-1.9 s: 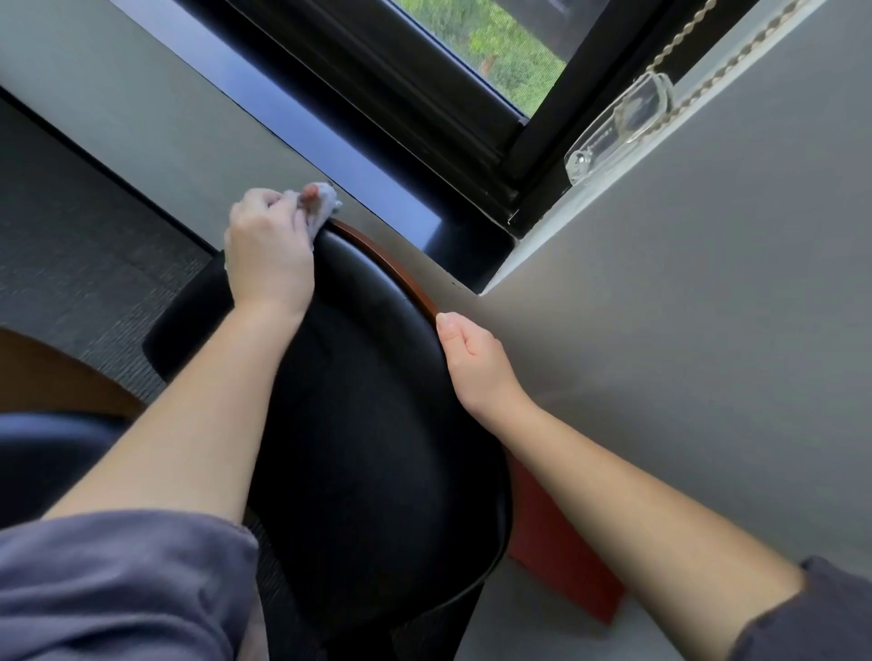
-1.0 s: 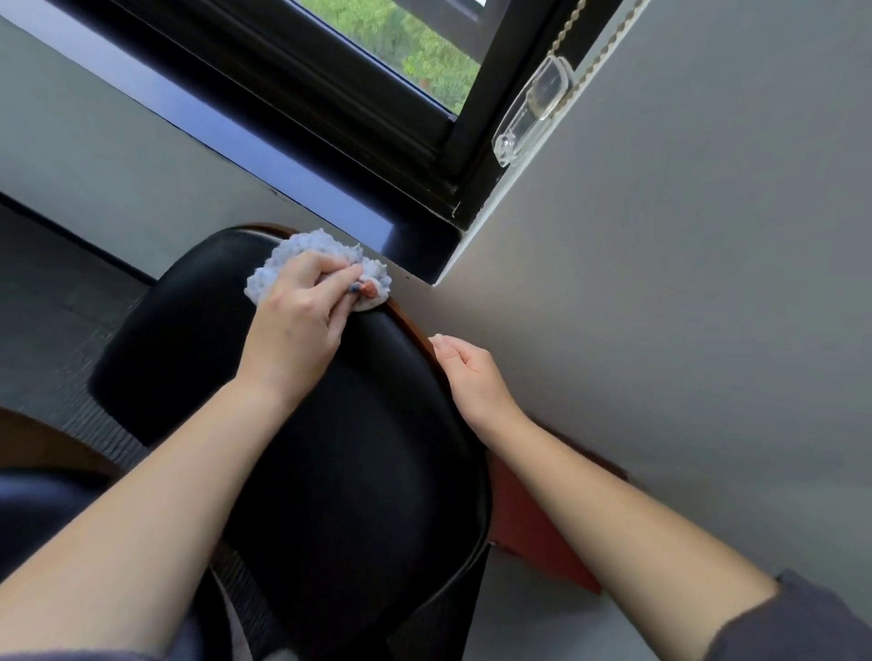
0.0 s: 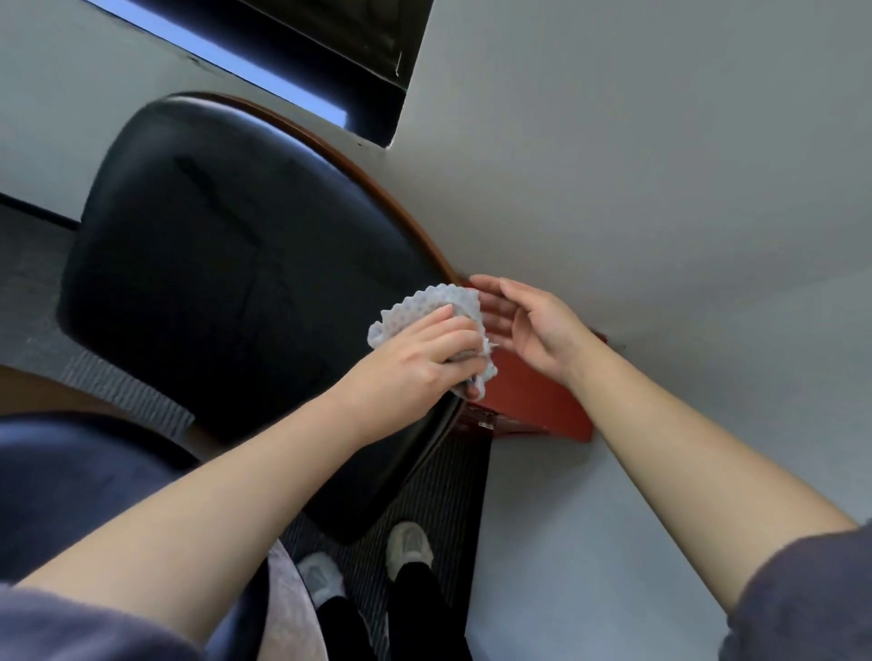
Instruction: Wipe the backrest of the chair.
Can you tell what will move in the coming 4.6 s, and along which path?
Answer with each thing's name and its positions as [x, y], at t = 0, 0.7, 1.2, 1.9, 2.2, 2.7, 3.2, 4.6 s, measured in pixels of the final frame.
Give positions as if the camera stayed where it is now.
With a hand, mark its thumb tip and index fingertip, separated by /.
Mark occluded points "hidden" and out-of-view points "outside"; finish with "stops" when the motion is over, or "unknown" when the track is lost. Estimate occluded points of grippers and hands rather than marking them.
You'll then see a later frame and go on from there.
light grey cleaning cloth: [436, 331] [410, 326] [238, 150] [113, 146] [176, 157] [250, 203] [383, 334] [122, 149]
left hand: [480, 355]/[481, 362] [405, 343]/[441, 316] [240, 192]/[244, 126] [116, 183]/[121, 170] [183, 198]/[149, 122] [262, 234]/[247, 171] [379, 351]/[404, 312] [111, 182]/[133, 159]
right hand: [497, 282]/[470, 280] [466, 252]/[442, 248] [353, 193]/[352, 145] [354, 210]/[353, 163] [358, 207]/[357, 159] [360, 200]/[357, 153] [392, 212]/[368, 175] [221, 116]/[216, 71]

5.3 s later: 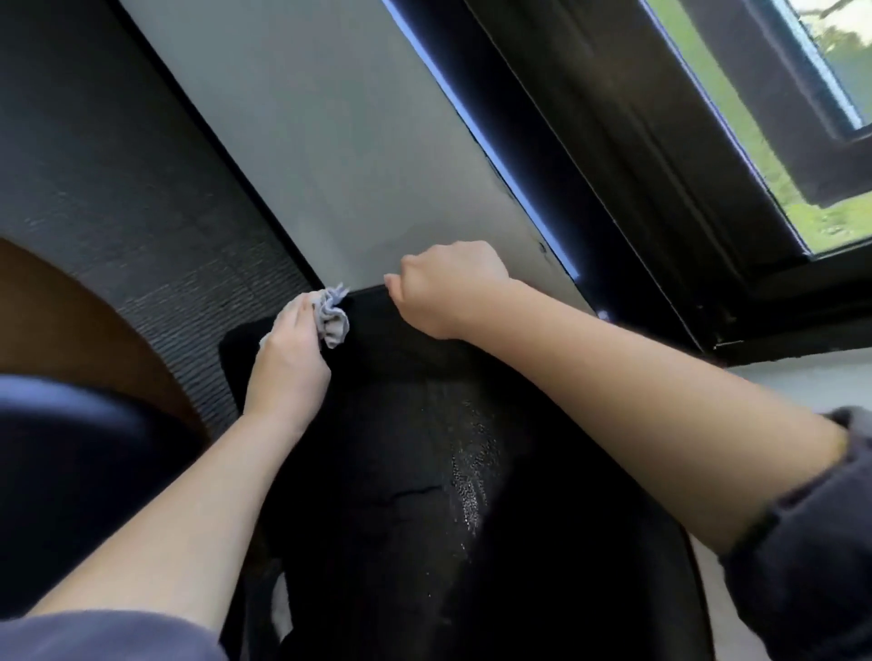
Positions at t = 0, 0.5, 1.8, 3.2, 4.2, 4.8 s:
light grey cleaning cloth: [324, 316] [325, 327] [249, 327] [478, 455] [518, 526] outside
left hand: [307, 340]/[327, 300] [319, 332]/[327, 297] [236, 358]/[241, 338] [468, 473]/[487, 419] [516, 551]/[507, 488] outside
right hand: [391, 260]/[421, 284] [376, 269]/[407, 281] [374, 265]/[411, 277] [577, 415]/[572, 345] [677, 582]/[673, 516] outside/[716, 659]

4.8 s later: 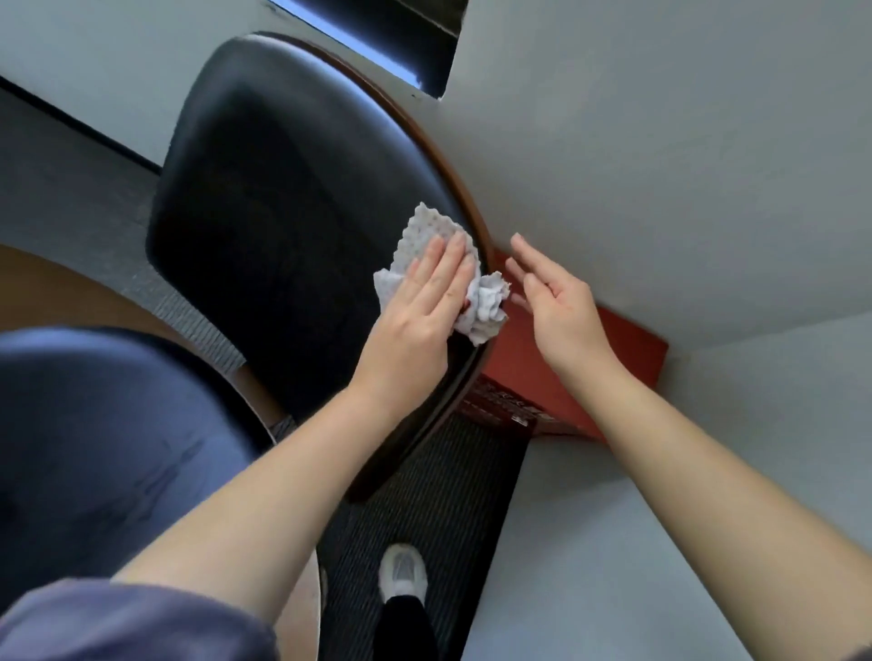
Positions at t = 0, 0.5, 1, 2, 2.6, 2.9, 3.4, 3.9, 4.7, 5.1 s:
light grey cleaning cloth: [443, 277] [462, 323] [524, 374] [409, 415] [379, 460] [361, 480] [329, 509] [306, 498] [305, 444] [300, 437]
left hand: [435, 304]/[461, 256] [432, 324]/[460, 296] [414, 310]/[437, 269] [356, 359]/[420, 316] [307, 433]/[365, 397] [299, 442]/[354, 407] [297, 470]/[320, 431] [282, 502]/[276, 503] [309, 442]/[309, 447] [301, 442]/[303, 445]
right hand: [525, 280]/[512, 242] [514, 367]/[513, 337] [540, 368]/[559, 372] [415, 434]/[413, 428] [382, 477]/[376, 474] [366, 497]/[359, 493] [338, 516]/[337, 510] [370, 507]/[381, 490] [363, 502]/[372, 486] [364, 500]/[375, 482]

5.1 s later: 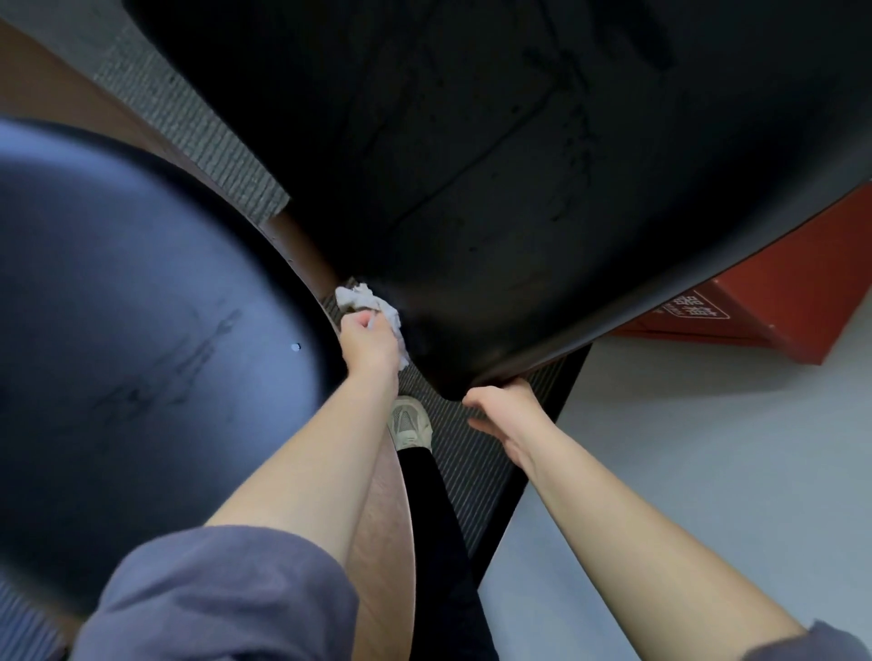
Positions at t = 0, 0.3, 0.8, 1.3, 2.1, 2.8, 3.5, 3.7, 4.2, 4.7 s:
light grey cleaning cloth: [376, 315] [273, 293] [273, 322] [318, 352] [280, 214] [278, 216] [295, 234] [300, 239] [312, 251] [308, 260]
left hand: [376, 321]/[383, 325] [272, 334]/[291, 291] [274, 354]/[297, 315] [315, 362]/[316, 345] [246, 332]/[174, 277] stops
right hand: [466, 398]/[472, 377] [464, 400]/[469, 376] [463, 397]/[468, 375] [316, 366]/[314, 340] [297, 260]/[283, 229] [296, 249]/[270, 214] unknown

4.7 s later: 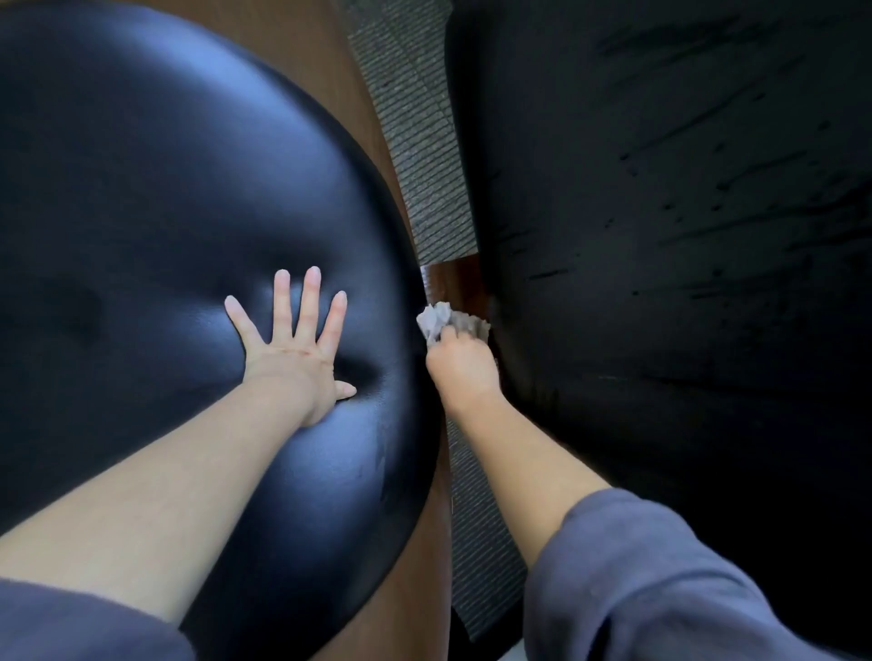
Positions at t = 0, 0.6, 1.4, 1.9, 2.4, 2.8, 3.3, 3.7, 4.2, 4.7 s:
light grey cleaning cloth: [451, 324] [372, 380] [330, 395] [316, 468] [412, 484] [494, 311] [465, 158] [506, 411] [523, 457] [278, 392]
left hand: [359, 372]/[327, 288] [291, 391]/[272, 308] [260, 392]/[244, 319] [260, 390]/[244, 317] [289, 413]/[274, 342] [412, 404]/[403, 335] [409, 377]/[380, 279] [424, 480]/[411, 393] [384, 528]/[410, 448] [193, 495]/[101, 449]
right hand: [454, 356]/[445, 356] [398, 402]/[384, 386] [329, 415]/[336, 401] [324, 493]/[318, 482] [445, 537]/[431, 524] [488, 337]/[486, 330] [457, 210]/[462, 206] [503, 448]/[507, 432] [532, 486]/[519, 479] [263, 419]/[243, 401]

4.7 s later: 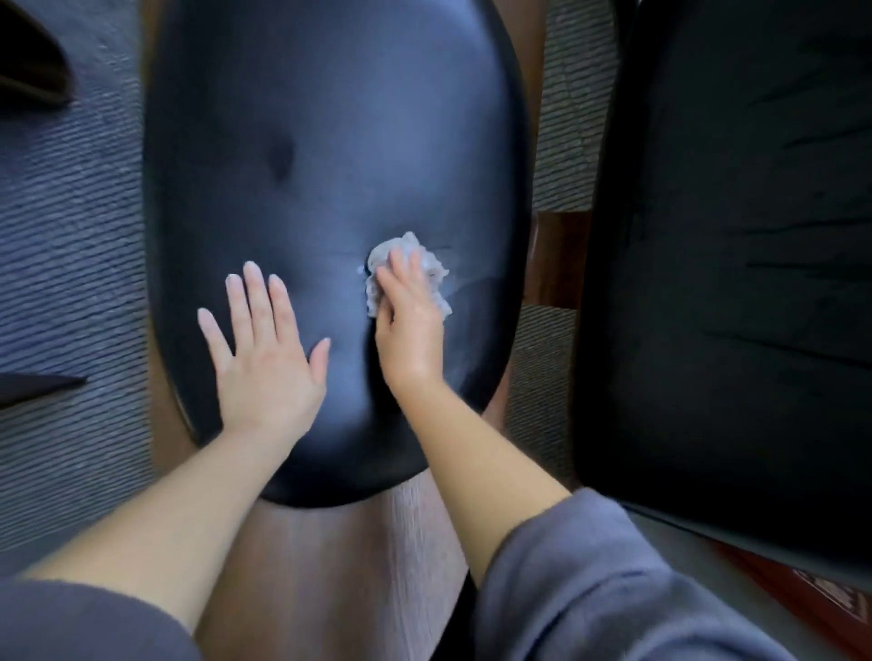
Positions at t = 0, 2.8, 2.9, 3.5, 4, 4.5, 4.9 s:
light grey cleaning cloth: [406, 277] [650, 270] [653, 217] outside outside outside [833, 3]
left hand: [318, 340]/[263, 279] [589, 389]/[562, 317] [607, 369]/[573, 297] [672, 296]/[623, 229] [752, 214]/[696, 164] outside [829, 15]/outside
right hand: [389, 295]/[374, 276] [629, 285]/[614, 285] [635, 239]/[617, 232] [696, 22]/[664, 26] outside/[834, 8] outside outside

